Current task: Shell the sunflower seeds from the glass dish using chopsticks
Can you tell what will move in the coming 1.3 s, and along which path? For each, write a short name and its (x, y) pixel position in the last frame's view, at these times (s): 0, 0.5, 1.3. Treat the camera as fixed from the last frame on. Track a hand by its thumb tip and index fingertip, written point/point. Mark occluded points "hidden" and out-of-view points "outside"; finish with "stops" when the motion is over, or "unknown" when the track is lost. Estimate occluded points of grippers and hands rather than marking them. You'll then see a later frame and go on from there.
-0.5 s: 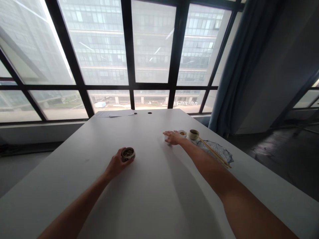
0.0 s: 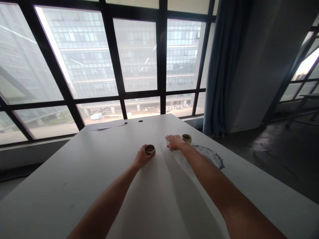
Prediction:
small cup of dark sunflower seeds: (150, 151) (163, 144) (163, 144)
right hand: (167, 145)/(165, 137) (155, 154)/(156, 146) (129, 185)/(134, 171)

